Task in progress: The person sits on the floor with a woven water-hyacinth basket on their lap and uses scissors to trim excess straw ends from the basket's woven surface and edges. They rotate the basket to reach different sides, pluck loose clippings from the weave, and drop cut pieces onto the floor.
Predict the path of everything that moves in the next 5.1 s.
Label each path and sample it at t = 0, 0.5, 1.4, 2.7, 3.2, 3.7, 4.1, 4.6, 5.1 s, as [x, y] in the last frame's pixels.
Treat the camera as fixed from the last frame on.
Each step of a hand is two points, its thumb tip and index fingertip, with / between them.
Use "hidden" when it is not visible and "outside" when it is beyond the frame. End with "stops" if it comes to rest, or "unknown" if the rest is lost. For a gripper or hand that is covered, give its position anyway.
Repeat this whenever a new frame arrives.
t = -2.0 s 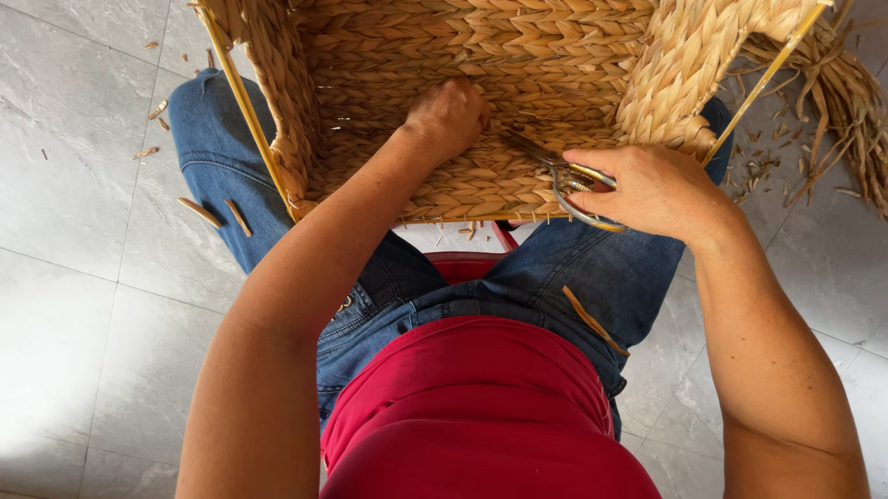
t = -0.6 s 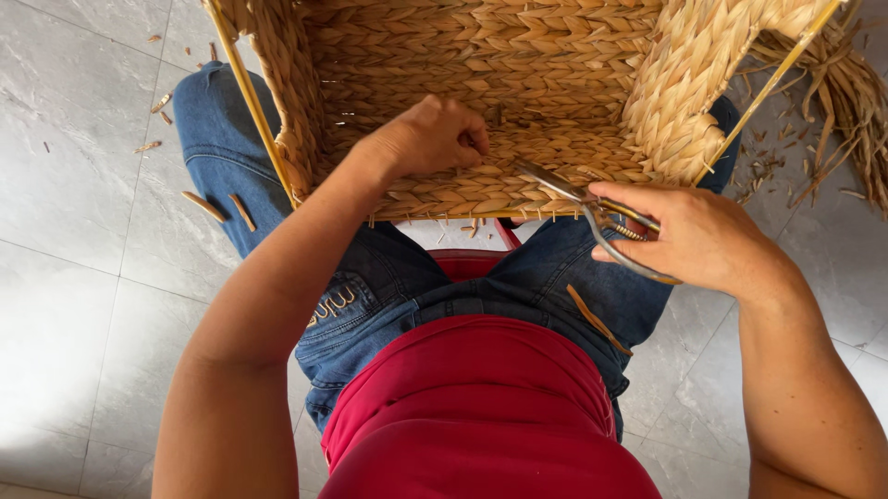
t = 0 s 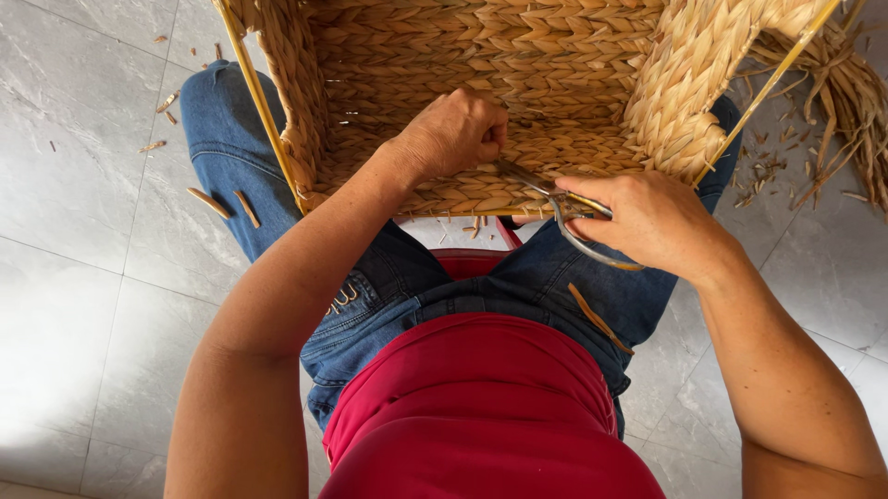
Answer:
woven rectangular basket with yellow rim: [486, 76] [496, 71] [509, 72] [494, 57] [501, 17] [518, 47] [564, 8] [538, 34] [507, 91]
large metal scissors: [558, 195] [534, 178] [485, 162] [623, 116] [848, 145] hidden hidden hidden [832, 72]
left hand: [490, 143]/[492, 143] [405, 143]/[403, 126] [371, 69]/[372, 65] [26, 78]/outside [280, 45]/[256, 2] [315, 122]/[281, 52] [252, 71]/[282, 1] [291, 25]/outside [188, 68]/outside
right hand: [572, 228]/[560, 183] [540, 232]/[540, 164] [498, 201]/[492, 151] [596, 156]/[626, 99] [766, 149]/[800, 121] [719, 25]/[738, 1] [762, 34]/[779, 7] [758, 37]/[768, 7] [753, 88]/[762, 52]

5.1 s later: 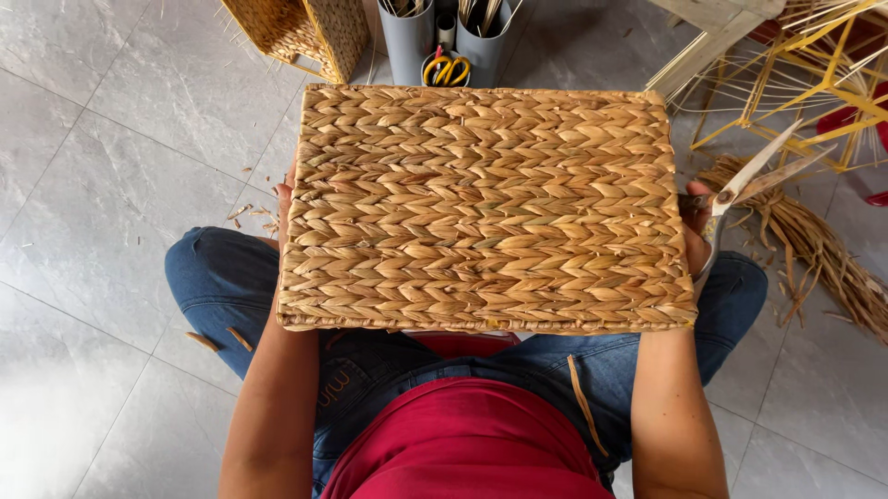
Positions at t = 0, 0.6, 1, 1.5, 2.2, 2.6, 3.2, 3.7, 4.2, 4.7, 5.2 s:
woven rectangular basket with yellow rim: [486, 208] [488, 207] [493, 214] [517, 180] [503, 186] [499, 191] [506, 163] [519, 159] stops
large metal scissors: [721, 202] [704, 197] [713, 190] [698, 195] [680, 200] [703, 184] [743, 216] [490, 148] [448, 144] [465, 138] [435, 138]
left hand: [273, 183]/[310, 142] [309, 174]/[354, 167] [305, 142]/[367, 140] [347, 144]/[369, 161] [347, 213]/[341, 168] [333, 208]/[325, 180] [337, 191]/[327, 157] [420, 112]/[419, 86] [407, 95]/[402, 78] [411, 104]/[414, 77] [402, 100]/[405, 82]
right hand: [669, 213]/[672, 190] [670, 205]/[666, 182] [694, 183]/[678, 160] [749, 152]/[720, 129] [656, 205]/[666, 191] [673, 201]/[683, 183] [690, 214]/[734, 192] [501, 183]/[506, 132] [457, 171]/[449, 121] [465, 171]/[464, 119] [440, 167]/[435, 116]

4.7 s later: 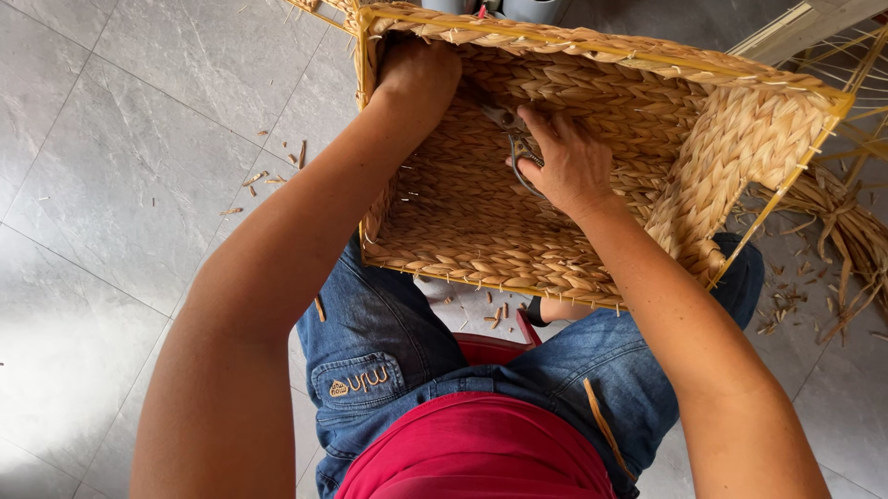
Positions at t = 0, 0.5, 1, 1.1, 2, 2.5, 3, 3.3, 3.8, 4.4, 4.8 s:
large metal scissors: [511, 125] [477, 123] [468, 124] [469, 123] [495, 134] [486, 132] [552, 149] [552, 151] [553, 160] [603, 153] [576, 214]
left hand: [452, 77]/[457, 44] [441, 71]/[446, 48] [445, 64]/[447, 39] [448, 64]/[450, 37] [439, 107]/[436, 96] [439, 88]/[439, 86] [322, 238]/[337, 224] [447, 212]/[443, 160] [446, 127]/[427, 72] [441, 136]/[448, 87] [308, 151]/[299, 109]
right hand: [507, 161]/[513, 103] [479, 155]/[480, 98] [468, 151]/[467, 101] [472, 154]/[470, 101] [502, 173]/[506, 118] [494, 163]/[495, 109] [558, 188]/[564, 137] [559, 191]/[568, 144] [546, 194]/[566, 153] [586, 188]/[616, 150] [592, 249]/[592, 199]

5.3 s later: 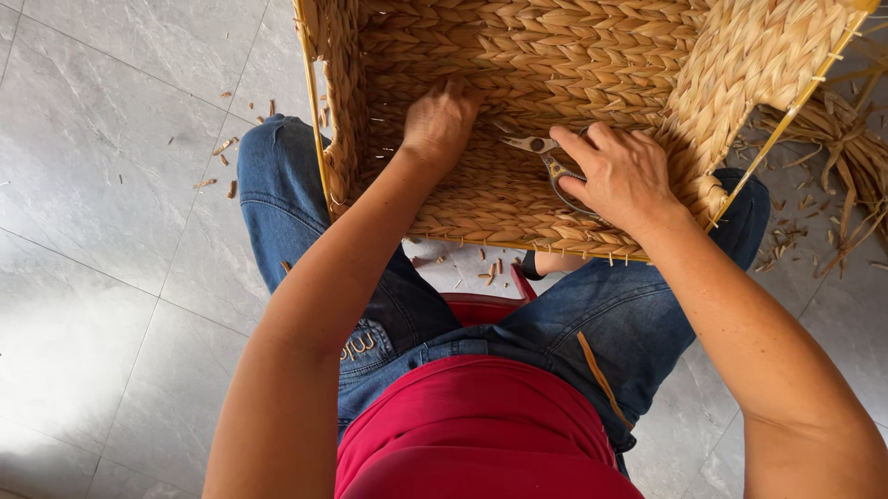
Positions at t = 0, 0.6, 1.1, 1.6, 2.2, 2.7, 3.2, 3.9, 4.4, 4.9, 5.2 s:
large metal scissors: [544, 147] [534, 146] [552, 160] [538, 155] [524, 149] [584, 139] [579, 142] [579, 141] [564, 140] [550, 140] [568, 147]
left hand: [455, 124]/[469, 94] [457, 109]/[466, 79] [457, 130]/[460, 122] [464, 144]/[462, 134] [468, 135]/[465, 132] [453, 128]/[468, 112] [483, 106]/[486, 101] [499, 104]/[501, 87] [495, 100]/[496, 97] [494, 98]/[497, 96] [484, 83]/[489, 88]
right hand: [562, 183]/[556, 131] [553, 181]/[540, 135] [577, 190]/[559, 143] [564, 185]/[543, 140] [546, 173]/[518, 133] [575, 176]/[584, 128] [583, 179]/[584, 128] [589, 181]/[586, 126] [582, 176]/[573, 126] [566, 175]/[553, 127] [579, 180]/[577, 133]

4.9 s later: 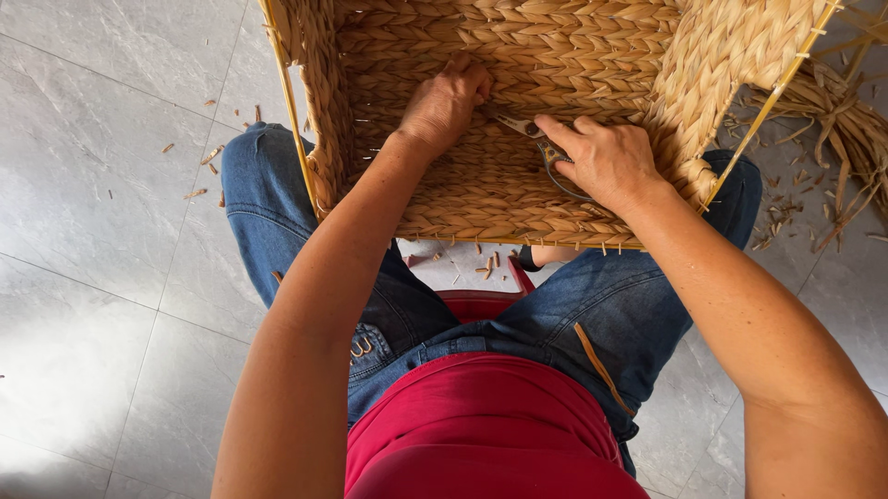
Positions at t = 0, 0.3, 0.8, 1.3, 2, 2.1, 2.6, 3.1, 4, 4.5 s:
woven rectangular basket with yellow rim: [513, 97] [514, 95] [523, 87] [512, 91] [492, 90] [495, 87] [483, 96] [470, 93] [478, 88] [477, 88]
large metal scissors: [537, 132] [555, 137] [689, 129] [819, 187] [700, 150] [658, 119] [668, 68] [664, 73] [662, 61] [672, 61]
left hand: [479, 92]/[481, 90] [466, 77]/[472, 82] [482, 173]/[488, 118] [487, 178]/[496, 118] [573, 88]/[583, 51] [582, 37]/[587, 20] outside outside outside outside
right hand: [555, 166]/[539, 118] [568, 170]/[563, 122] [688, 183]/[661, 122] [825, 243]/[792, 168] [714, 196]/[683, 134] [681, 147]/[645, 117] [685, 75]/[650, 76] [671, 86]/[638, 95] [668, 62]/[639, 81] [687, 67]/[641, 67]

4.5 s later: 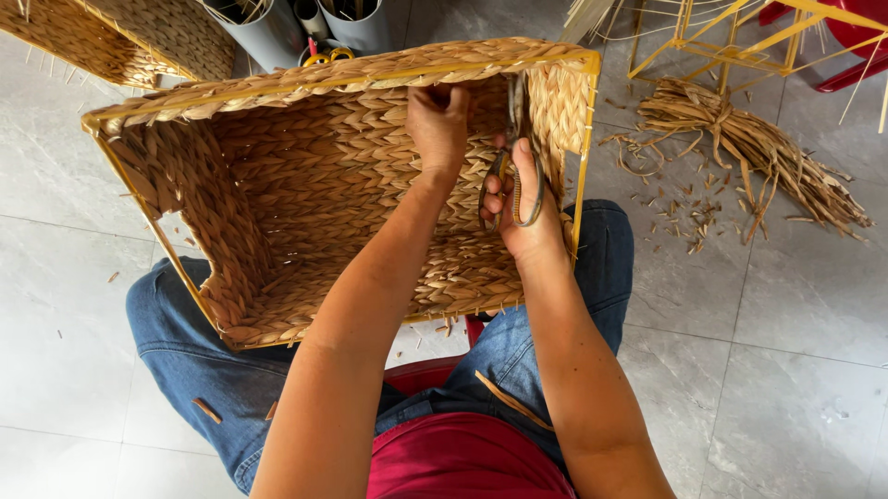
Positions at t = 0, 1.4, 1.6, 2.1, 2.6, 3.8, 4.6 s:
large metal scissors: [516, 136] [504, 137] [502, 133] [502, 131] [507, 146] [495, 135] [668, 228]
left hand: [467, 73]/[450, 76] [496, 60]/[476, 78] [498, 57]/[477, 76] [498, 52]/[478, 71] [454, 88]/[448, 85] [479, 55]/[472, 51] [470, 181]/[495, 132]
right hand: [526, 141]/[496, 143] [515, 135]/[499, 151] [513, 127]/[496, 149] [512, 122]/[496, 145] [522, 147]/[490, 150] [499, 136]/[487, 147] [659, 264]/[647, 217]

